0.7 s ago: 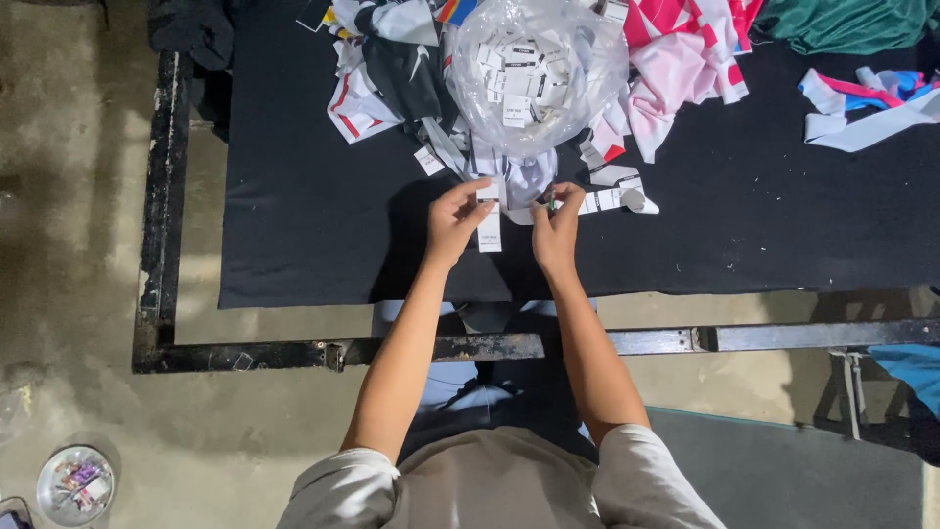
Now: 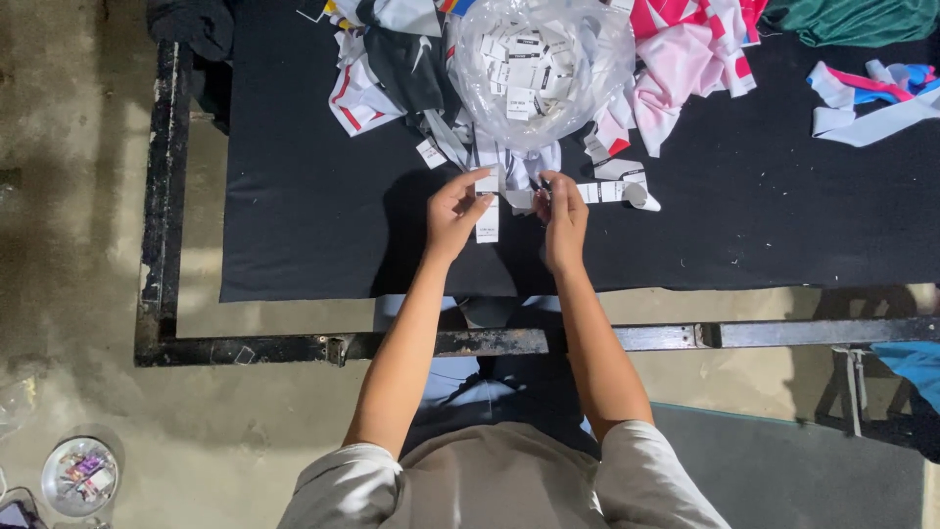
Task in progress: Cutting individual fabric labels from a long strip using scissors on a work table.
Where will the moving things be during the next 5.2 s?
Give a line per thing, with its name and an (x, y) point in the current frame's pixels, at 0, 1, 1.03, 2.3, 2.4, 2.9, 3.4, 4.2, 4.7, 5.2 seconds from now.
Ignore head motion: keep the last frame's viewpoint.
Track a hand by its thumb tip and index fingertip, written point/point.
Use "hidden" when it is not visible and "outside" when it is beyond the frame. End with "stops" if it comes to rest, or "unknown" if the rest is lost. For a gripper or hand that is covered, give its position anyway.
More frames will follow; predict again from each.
small thread snip scissors: (545, 188) (524, 202) stops
left hand: (494, 196)/(490, 171) (509, 205)/(508, 179) stops
right hand: (562, 181)/(539, 176) (529, 191)/(528, 219) stops

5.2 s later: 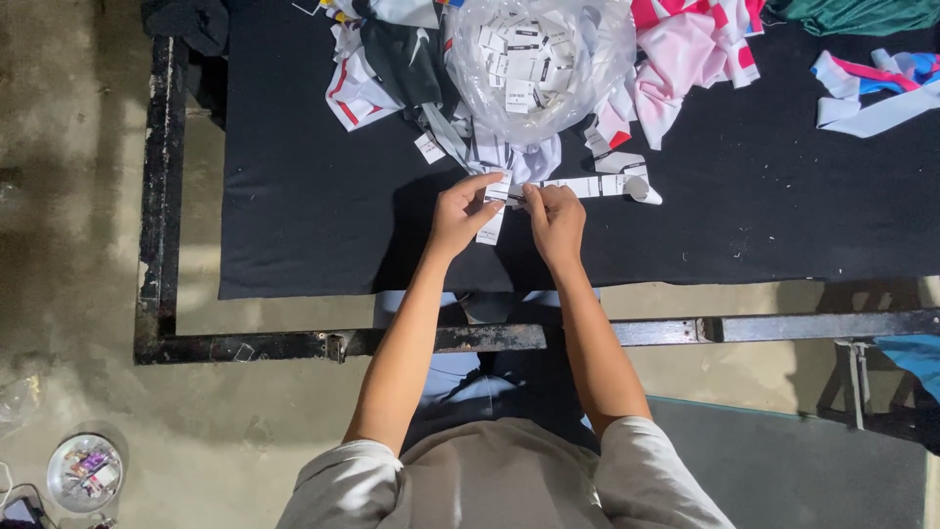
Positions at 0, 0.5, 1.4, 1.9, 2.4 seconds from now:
small thread snip scissors: (521, 198) (521, 199) (519, 200) (519, 201) (544, 191)
right hand: (527, 186)/(528, 213) (527, 187)/(527, 212) (523, 187)/(525, 216) (523, 188)/(525, 212) (529, 189)/(518, 195)

